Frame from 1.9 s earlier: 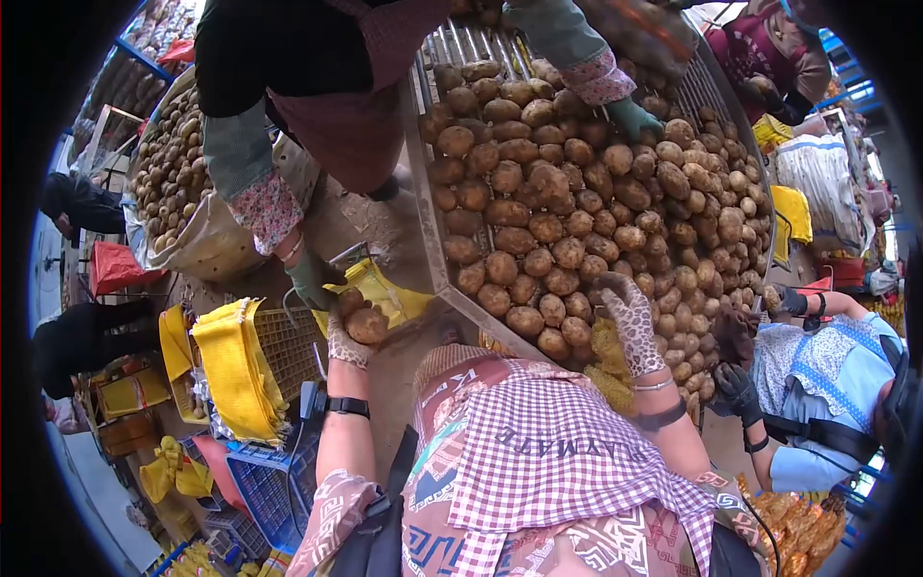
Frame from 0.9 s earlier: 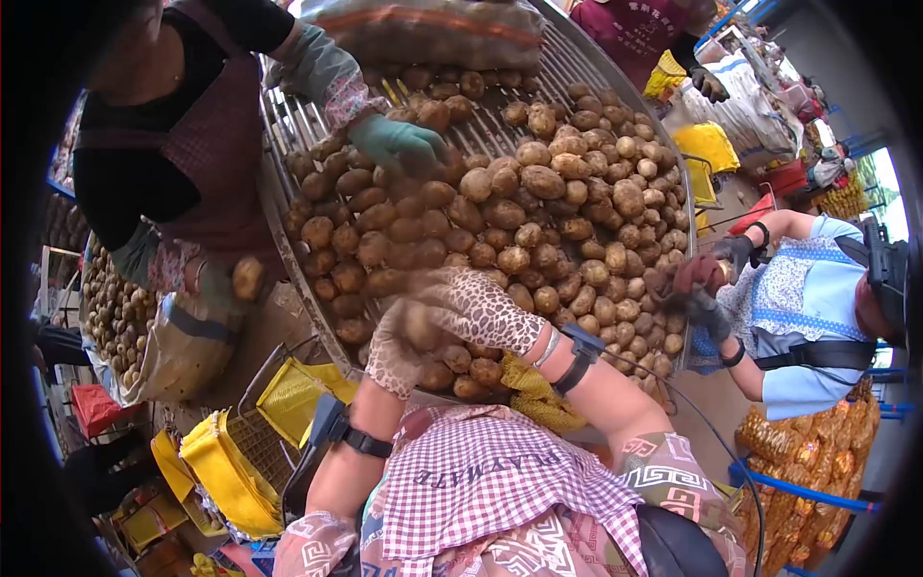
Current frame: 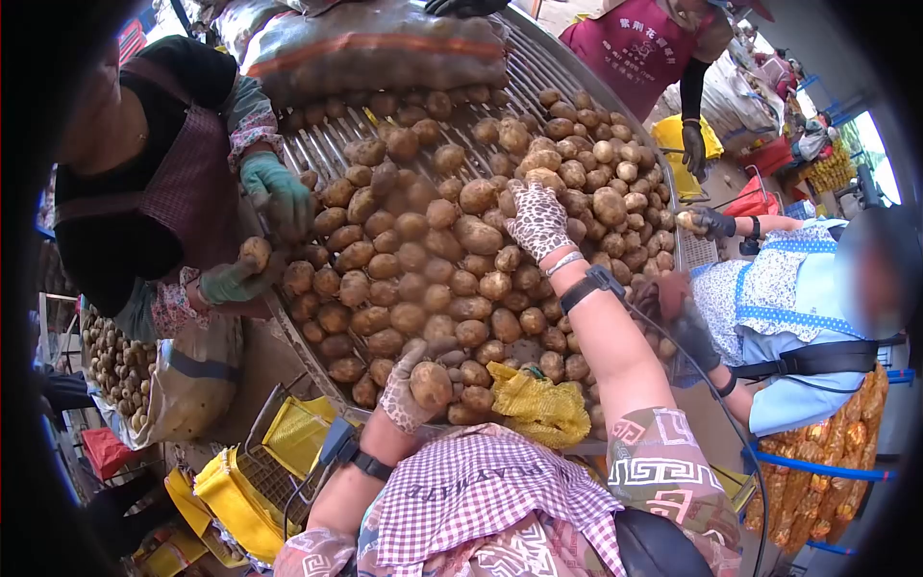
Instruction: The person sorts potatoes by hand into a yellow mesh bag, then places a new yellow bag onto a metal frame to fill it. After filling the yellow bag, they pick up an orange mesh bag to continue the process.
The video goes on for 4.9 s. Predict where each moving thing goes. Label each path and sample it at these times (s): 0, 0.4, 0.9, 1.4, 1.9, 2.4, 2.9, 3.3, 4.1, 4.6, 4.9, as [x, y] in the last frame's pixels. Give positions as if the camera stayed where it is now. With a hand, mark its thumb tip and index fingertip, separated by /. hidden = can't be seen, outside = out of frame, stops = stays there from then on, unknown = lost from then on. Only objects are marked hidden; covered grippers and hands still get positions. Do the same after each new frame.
crumpled yellow mesh bag: [541, 405] [541, 405] [541, 405] [541, 405] [541, 405] [541, 405] [541, 405] [541, 405] [515, 409] [534, 409] [534, 409]
round potato: [430, 384] [435, 385] [391, 419] [385, 433] [376, 452] [368, 458] [330, 478] [304, 446] hidden hidden hidden
large potato: [542, 185] [484, 284] [385, 379] [370, 396] [357, 417] [348, 422] [296, 458] [287, 431] hidden hidden hidden
large oblong potato: hidden hidden hidden hidden hidden [439, 328] [332, 444] [303, 423] hidden hidden hidden
left hand: [418, 344]/[450, 343] [424, 339]/[454, 325] [358, 378]/[402, 362] [338, 398]/[393, 369] [328, 420]/[374, 392] [317, 424]/[369, 387] [287, 460]/[313, 425] [285, 433]/[285, 418] [516, 297]/[507, 247] [543, 259]/[548, 231] [507, 238]/[514, 206]
right hand: [508, 220]/[516, 182] [513, 281]/[497, 249] [471, 259]/[475, 222] [466, 252]/[465, 214] [465, 264]/[470, 230] [444, 292]/[419, 305] [399, 418]/[393, 380] [517, 395]/[532, 359] [511, 429]/[517, 404] [596, 314]/[602, 292] [560, 251]/[558, 226]

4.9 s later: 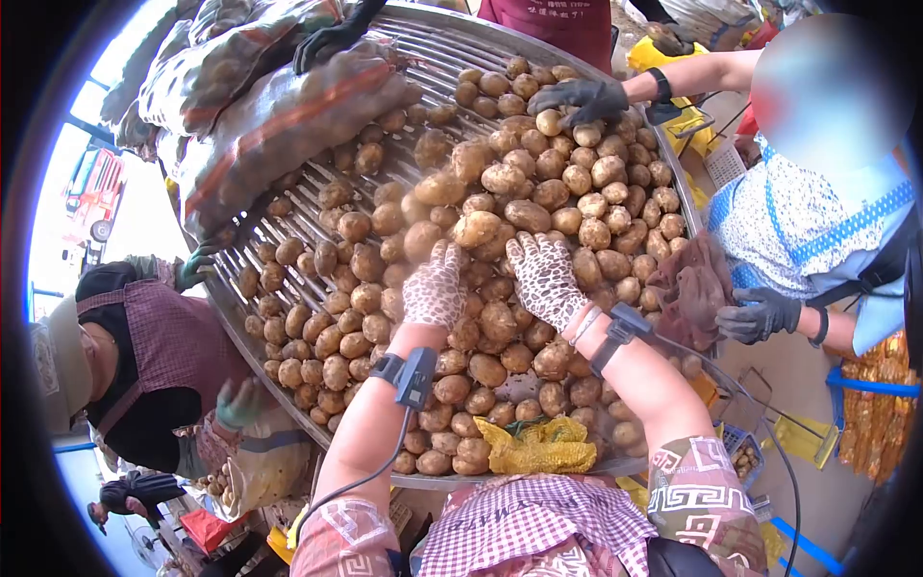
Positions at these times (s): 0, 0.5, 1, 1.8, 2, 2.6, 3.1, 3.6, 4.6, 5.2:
crumpled yellow mesh bag: [538, 446] [538, 446] [538, 446] [538, 446] [538, 446] [530, 449] [372, 498] [436, 456] [583, 463] [353, 455]
oval potato: hidden [455, 295] [447, 462] [338, 524] hidden hidden hidden hidden hidden hidden
large round potato: hidden [531, 280] [471, 444] [338, 515] hidden hidden hidden hidden hidden hidden
left hand: [453, 280]/[448, 241] [448, 271]/[472, 260] [426, 445]/[442, 423] [327, 524]/[325, 509] [330, 517]/[328, 505] [417, 567]/[421, 506] [346, 493]/[360, 474] [425, 464]/[407, 443] [572, 458]/[569, 423] [338, 455]/[317, 440]
right hand: [524, 269]/[512, 241] [557, 257]/[528, 254] [449, 427]/[448, 411] [329, 519]/[328, 497] [348, 523]/[342, 503] [556, 464]/[566, 440] [517, 456]/[517, 440] [477, 460]/[458, 448] [667, 427]/[674, 410] [338, 412]/[317, 394]

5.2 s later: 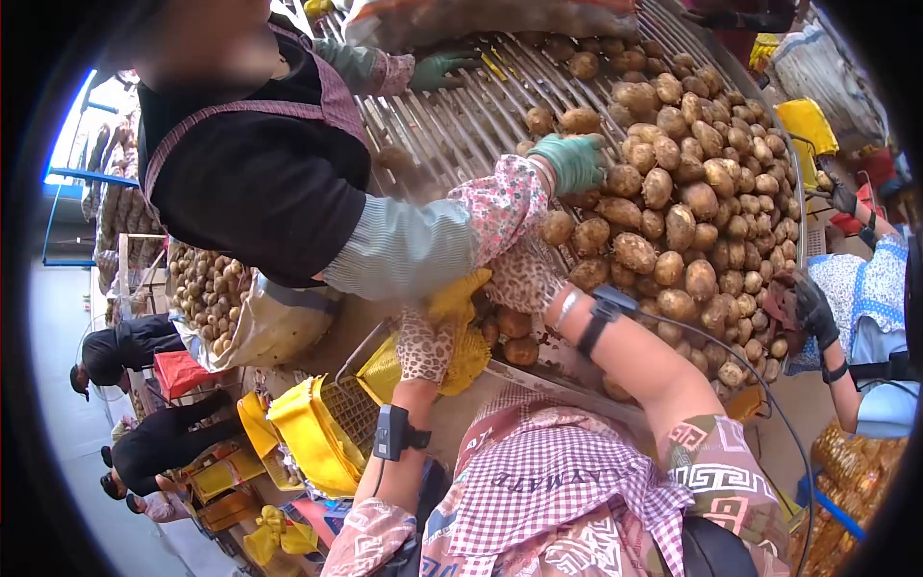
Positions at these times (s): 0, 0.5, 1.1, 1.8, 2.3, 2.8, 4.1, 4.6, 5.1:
crumpled yellow mesh bag: [459, 325] [496, 351] [615, 375] [549, 337] [583, 332] [575, 310] [539, 349] [661, 376] [675, 347]
left hand: [443, 318]/[421, 294] [489, 342]/[472, 318] [605, 353]/[600, 330] [552, 326]/[553, 312] [557, 318]/[571, 315] [535, 307]/[541, 295] [548, 327]/[533, 293] [671, 365]/[668, 337] [675, 340]/[670, 320]
right hand: [482, 266]/[470, 236] [456, 287]/[440, 261] [607, 307]/[608, 292] [649, 418]/[693, 395] [681, 408]/[720, 395] [689, 414]/[728, 407] [623, 386]/[624, 355] [681, 391]/[689, 385] [736, 359]/[750, 335]

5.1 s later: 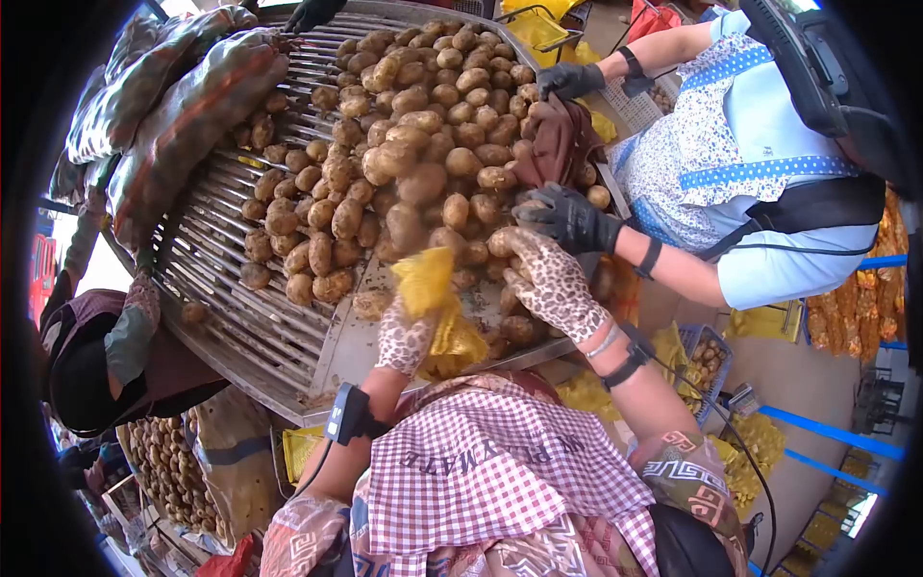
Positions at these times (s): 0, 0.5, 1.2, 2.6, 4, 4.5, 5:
crumpled yellow mesh bag: [437, 310] [383, 327] [493, 311] [549, 286] [421, 320] [385, 332] [362, 344]
left hand: [437, 302]/[429, 285] [377, 312]/[366, 299] [502, 303]/[502, 284] [547, 282]/[549, 257] [360, 347]/[363, 338] [360, 332]/[364, 322] [345, 339]/[350, 328]
right hand: [510, 272]/[509, 237] [467, 267]/[467, 235] [546, 279]/[545, 255] [556, 335]/[570, 315] [423, 205]/[412, 179] [459, 224]/[463, 199] [436, 227]/[435, 196]

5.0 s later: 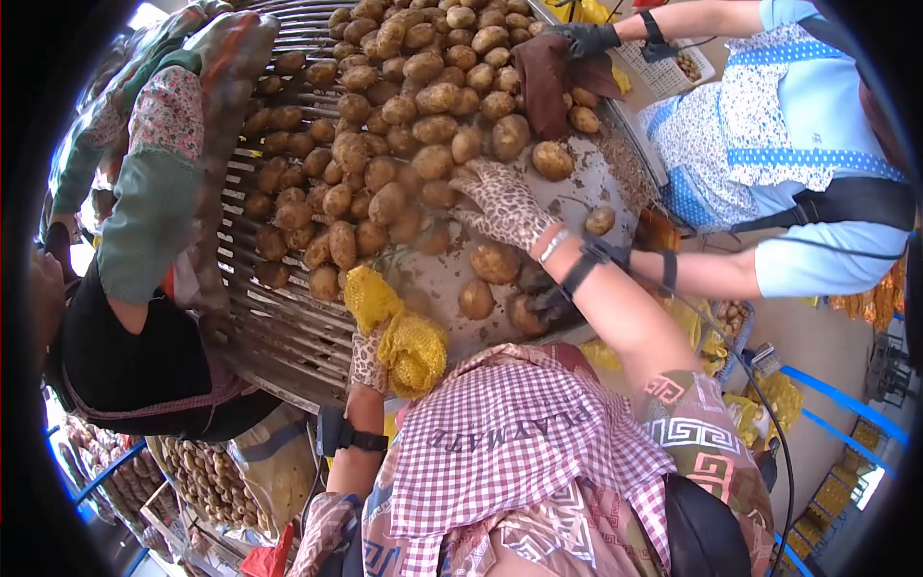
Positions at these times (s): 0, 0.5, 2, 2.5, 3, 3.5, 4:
crumpled yellow mesh bag: [397, 332] [394, 341] [399, 350] hidden hidden hidden [379, 353]
left hand: [379, 329]/[382, 316] [373, 351]/[376, 339] [379, 338]/[380, 321] unknown
right hand: [470, 205]/[465, 171] [519, 217]/[516, 194] [550, 293]/[549, 266] [409, 247]/[404, 205] [432, 254]/[434, 203] [567, 269]/[569, 241] [580, 291]/[574, 274]

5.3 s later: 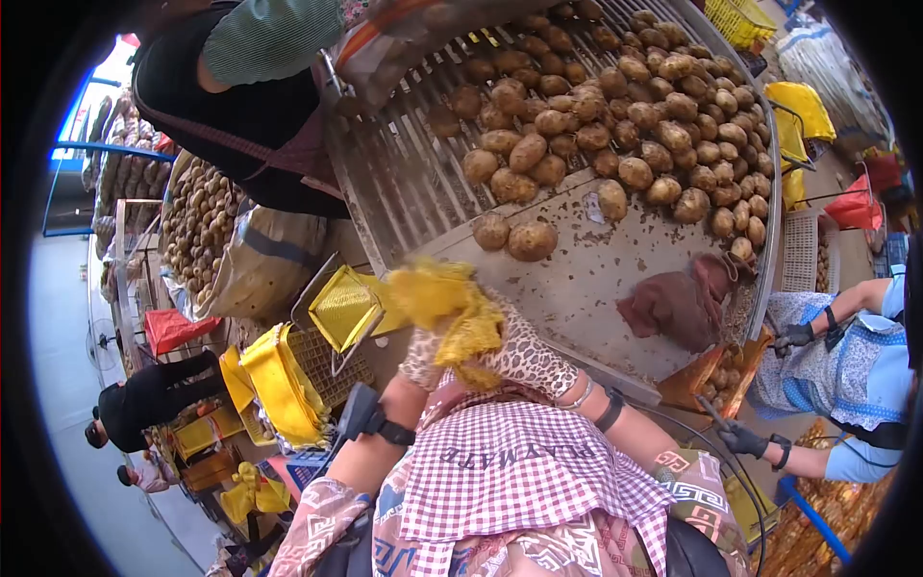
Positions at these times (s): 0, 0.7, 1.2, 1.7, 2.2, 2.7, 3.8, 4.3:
crumpled yellow mesh bag: [447, 314] [592, 266] [586, 257] [642, 277] [611, 245] [590, 281] [590, 281] hidden
round potato: [492, 232] [458, 245] [442, 233] [549, 276] [523, 308] [334, 311] hidden hidden
left hand: [455, 322]/[455, 297] [481, 263]/[487, 241] [453, 252]/[482, 231] [519, 294]/[541, 269] [493, 276]/[537, 306] [338, 299]/[340, 294] [583, 380]/[618, 364] [559, 325]/[588, 311]
right hand: [468, 355]/[482, 286] [589, 306]/[617, 259] [592, 289]/[604, 263] [640, 293]/[652, 280] [612, 290]/[640, 268] [600, 390]/[626, 373] [493, 458]/[500, 454] [562, 370]/[574, 377]

